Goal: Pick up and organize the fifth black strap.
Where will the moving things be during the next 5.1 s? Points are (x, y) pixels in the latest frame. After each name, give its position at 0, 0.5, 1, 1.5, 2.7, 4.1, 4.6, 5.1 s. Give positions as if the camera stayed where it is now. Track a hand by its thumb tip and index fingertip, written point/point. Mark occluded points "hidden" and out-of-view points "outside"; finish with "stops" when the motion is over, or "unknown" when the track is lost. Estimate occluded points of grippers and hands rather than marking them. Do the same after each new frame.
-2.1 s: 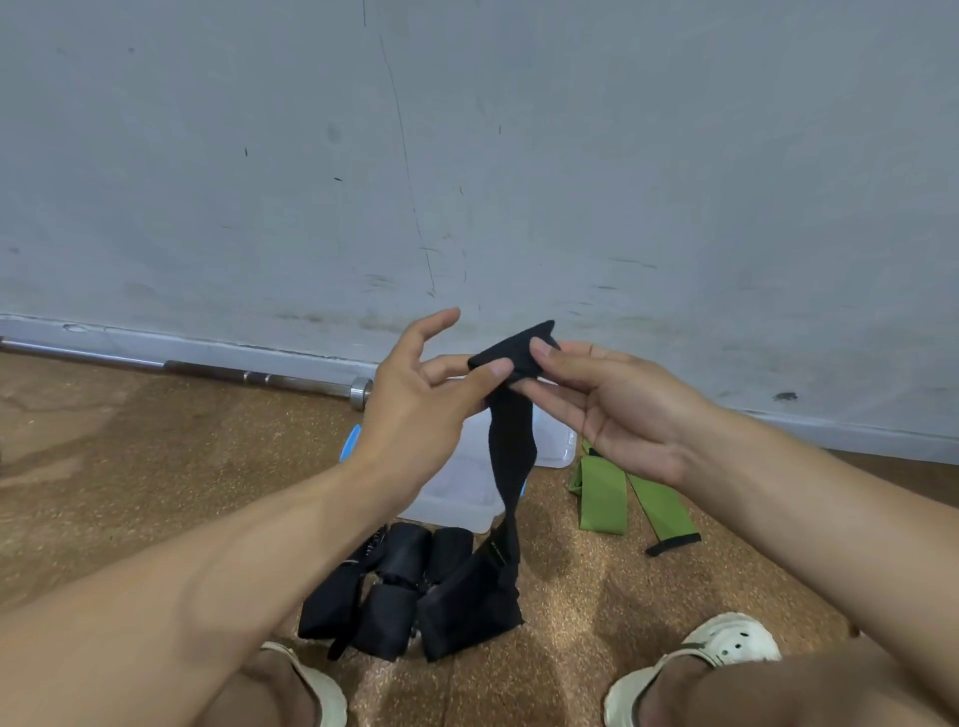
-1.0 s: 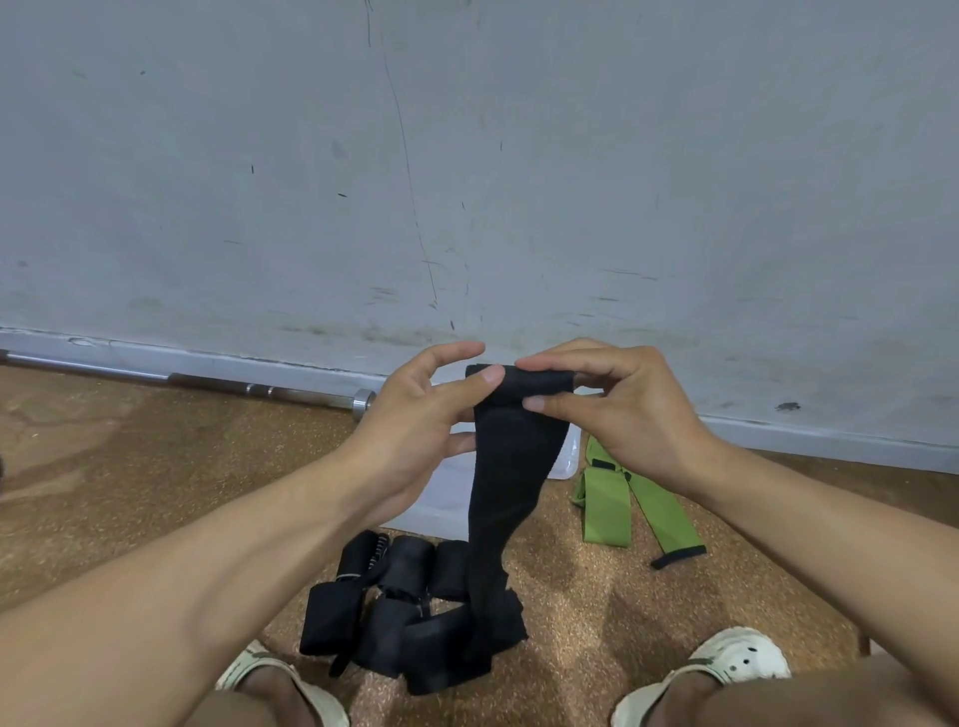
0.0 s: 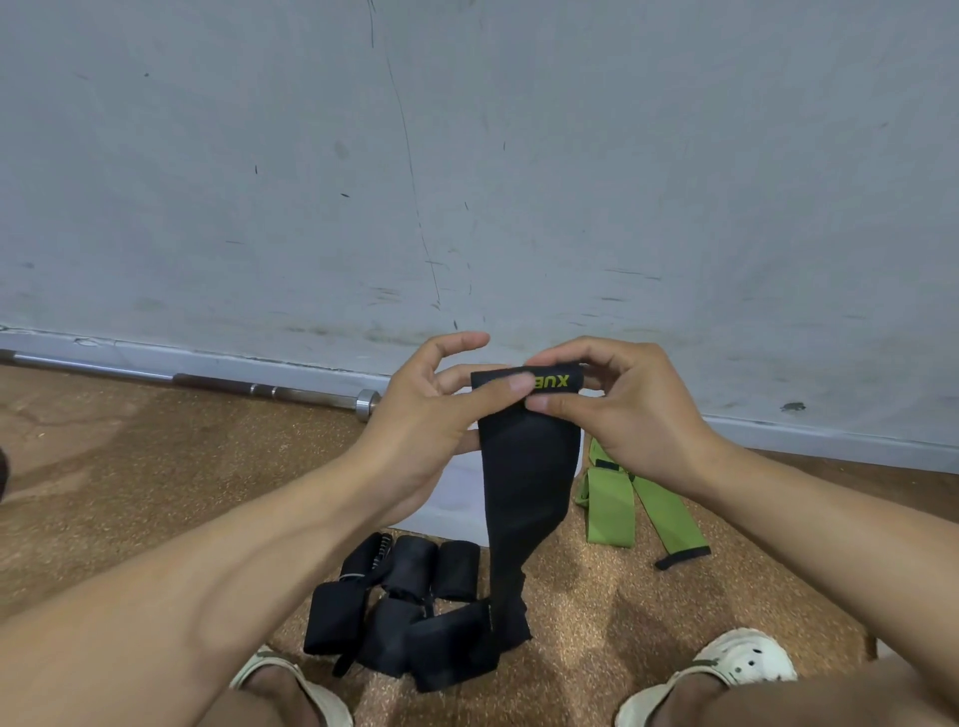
black wrist strap with yellow lettering: (527, 457) (513, 449) (515, 444) (510, 448) (508, 441) (521, 451) (528, 451) (537, 439)
left hand: (521, 384)/(492, 340) (505, 398)/(481, 340) (507, 381)/(488, 349) (498, 385)/(483, 358) (506, 409)/(489, 362) (516, 421)/(498, 364) (518, 440)/(498, 374) (521, 385)/(516, 387)
right hand: (529, 401)/(530, 367) (530, 405)/(521, 350) (530, 393)/(526, 356) (526, 417)/(521, 371) (532, 411)/(522, 364) (536, 425)/(531, 378) (539, 418)/(526, 376) (541, 408)/(541, 359)

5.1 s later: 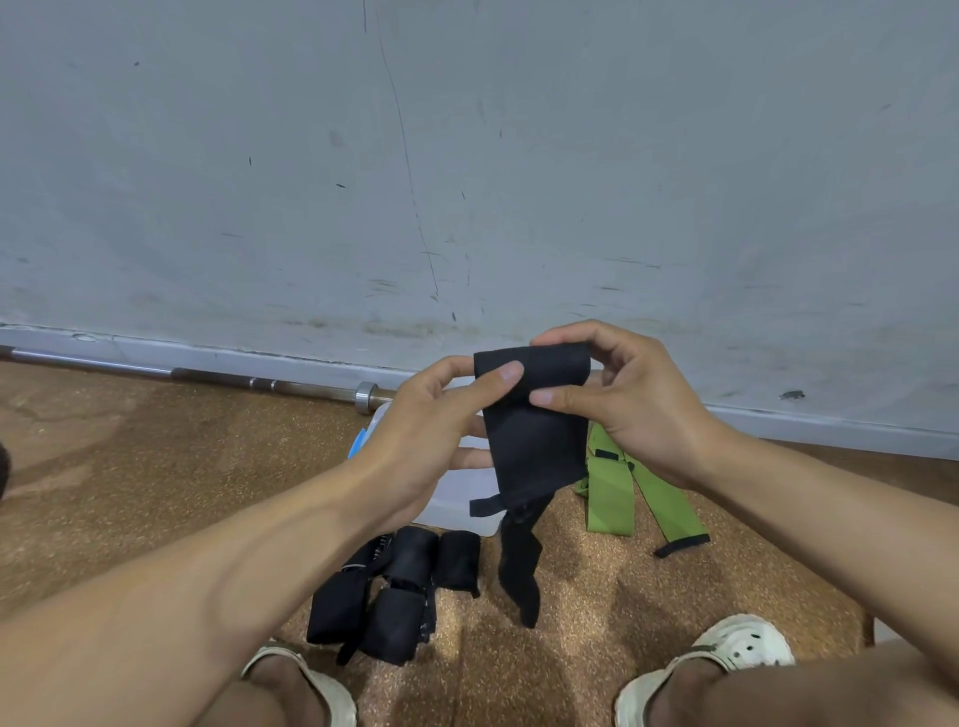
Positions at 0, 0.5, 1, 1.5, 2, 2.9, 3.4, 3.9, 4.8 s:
left hand: (518, 373)/(514, 376) (514, 418)/(494, 355) (529, 409)/(509, 376) (517, 410)/(498, 369) (519, 396)/(509, 379) (513, 405)/(502, 378) (508, 371)/(532, 382) (514, 402)/(511, 371) (498, 377)/(521, 389)
right hand: (539, 397)/(539, 347) (542, 389)/(528, 343) (537, 398)/(533, 347) (547, 374)/(523, 353) (540, 393)/(529, 356) (546, 392)/(529, 346) (537, 417)/(527, 367) (539, 410)/(528, 343) (525, 422)/(523, 359)

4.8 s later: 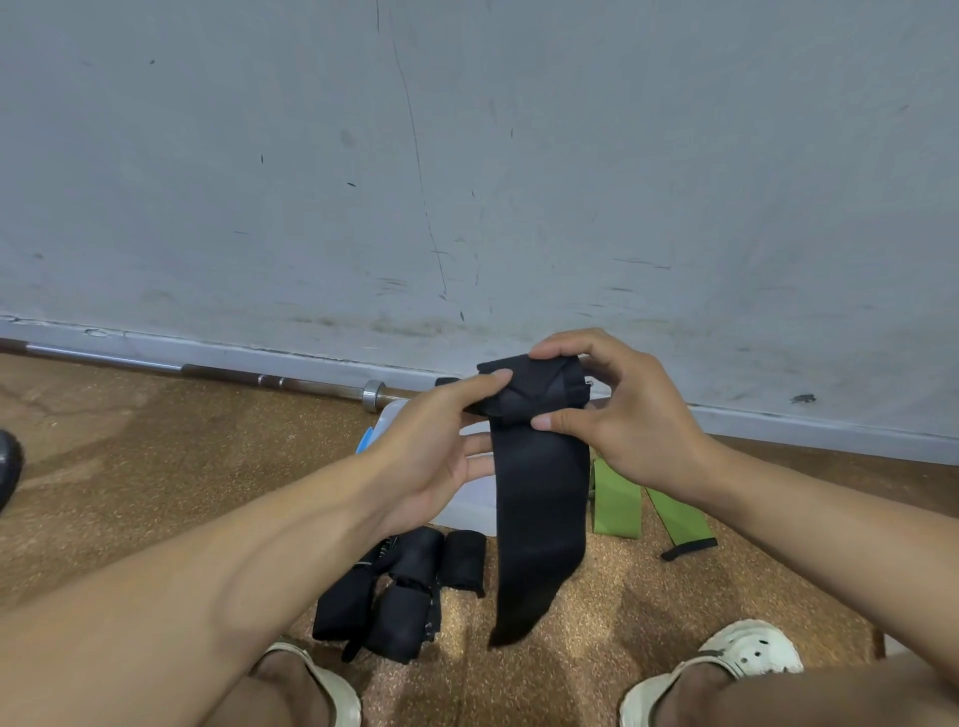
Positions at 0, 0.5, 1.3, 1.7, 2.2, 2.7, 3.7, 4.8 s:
black wrist strap with yellow lettering: (536, 427) (538, 421) (541, 423) (530, 415) (538, 423) (527, 412) (537, 427) (531, 403)
left hand: (509, 376)/(531, 388) (520, 392)/(523, 371) (486, 368)/(512, 381) (509, 376)/(503, 361) (519, 413)/(498, 354) (513, 414)/(492, 341) (520, 428)/(491, 333) (516, 387)/(485, 350)
right hand: (535, 422)/(534, 358) (549, 395)/(536, 359) (536, 409)/(547, 347) (542, 393)/(533, 340) (550, 390)/(540, 345) (543, 385)/(522, 359) stops

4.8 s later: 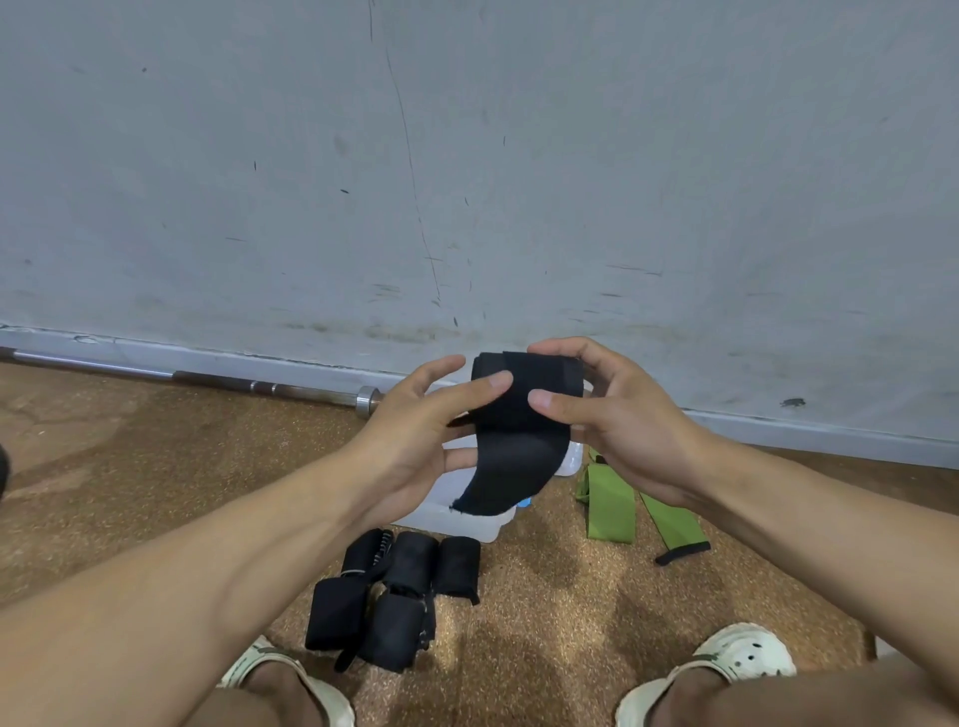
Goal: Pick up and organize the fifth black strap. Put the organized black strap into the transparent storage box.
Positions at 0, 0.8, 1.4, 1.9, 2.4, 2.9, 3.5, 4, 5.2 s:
black wrist strap with yellow lettering: (524, 409) (523, 418) (526, 401) (533, 406) (503, 414) (503, 410) (483, 437) (440, 548) (432, 615)
left hand: (509, 394)/(479, 356) (506, 405)/(477, 350) (504, 394)/(480, 352) (507, 408)/(481, 350) (471, 384)/(492, 394) (499, 388)/(482, 373) (497, 411)/(454, 378) (433, 525)/(398, 427) (405, 546)/(391, 523)
right hand: (535, 399)/(530, 357) (539, 400)/(528, 351) (538, 399)/(531, 353) (545, 375)/(522, 369) (499, 400)/(502, 354) (500, 418)/(516, 339) (497, 416)/(539, 372) (451, 524)/(492, 439) (425, 618)/(476, 599)

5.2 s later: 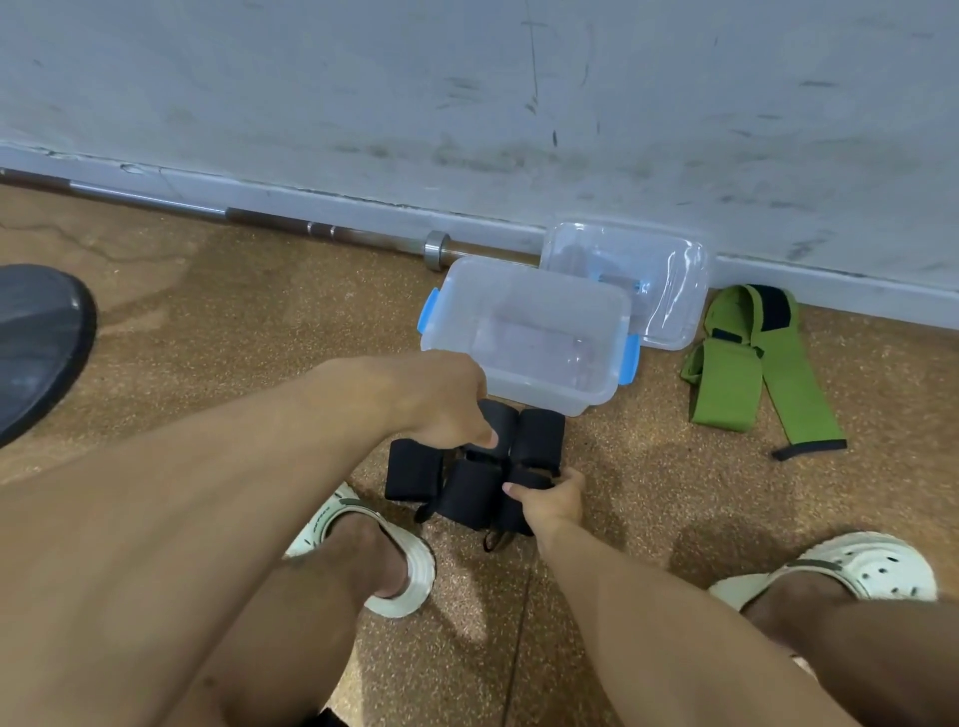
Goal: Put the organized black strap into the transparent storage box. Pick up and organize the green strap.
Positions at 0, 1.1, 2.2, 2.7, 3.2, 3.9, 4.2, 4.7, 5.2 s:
green wrist strap: (754, 364) (754, 364) (780, 362) (811, 358) (824, 389) (688, 456) (762, 411) (850, 521) (864, 476)
left hand: (495, 432)/(475, 399) (525, 450)/(517, 398) (725, 426)/(711, 381) (647, 389)/(651, 305) (699, 349)/(700, 346) (647, 446)/(676, 443) (651, 375)/(654, 356) (716, 415)/(707, 284) (782, 442)/(771, 216)
right hand: (504, 487)/(557, 471) (526, 481)/(554, 482) (723, 403)/(758, 395) (701, 326)/(706, 328) (752, 325)/(745, 329) (720, 459)/(730, 398) (670, 426)/(680, 436) (775, 441)/(786, 431) (882, 325)/(868, 300)

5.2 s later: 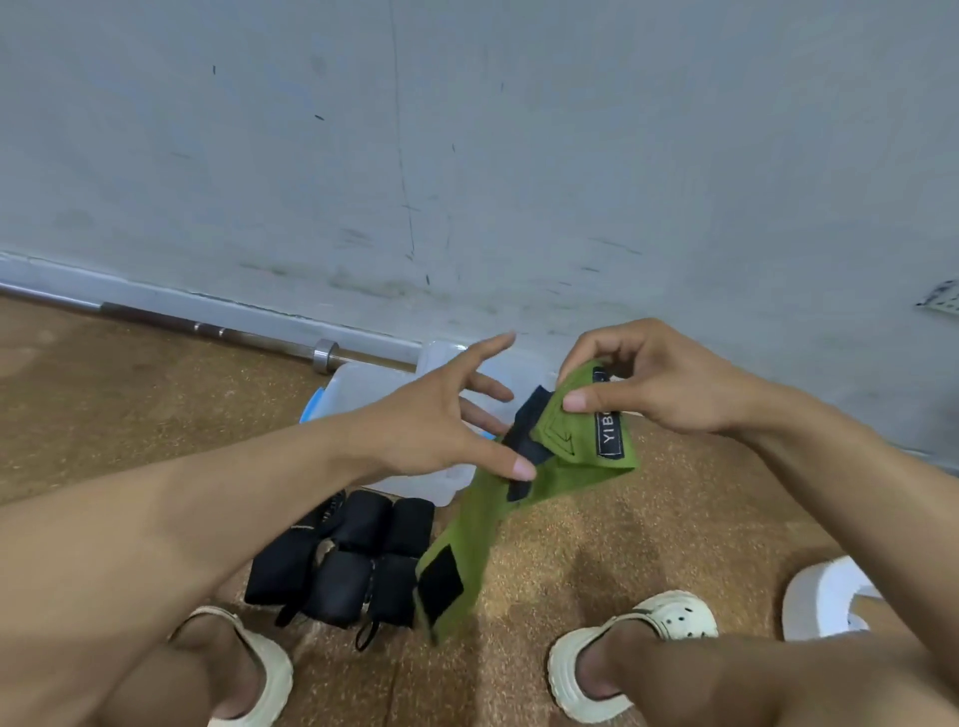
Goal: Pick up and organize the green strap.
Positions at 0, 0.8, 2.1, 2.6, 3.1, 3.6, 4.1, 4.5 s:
green wrist strap: (524, 465) (491, 469) (544, 395) (529, 465) (595, 456) (504, 472) (516, 445) (531, 420)
left hand: (530, 474)/(526, 347) (440, 379)/(440, 342) (457, 410)/(448, 386) (464, 440)/(462, 408) (378, 386)/(379, 354) (463, 465)/(469, 374) (409, 404)/(415, 317) (420, 419)/(424, 333)
right hand: (569, 405)/(565, 393) (516, 412)/(529, 413) (577, 394)/(588, 377) (574, 490)/(527, 433) (629, 400)/(602, 384) (477, 435)/(485, 432) (524, 420)/(532, 422) (545, 403)/(552, 408)

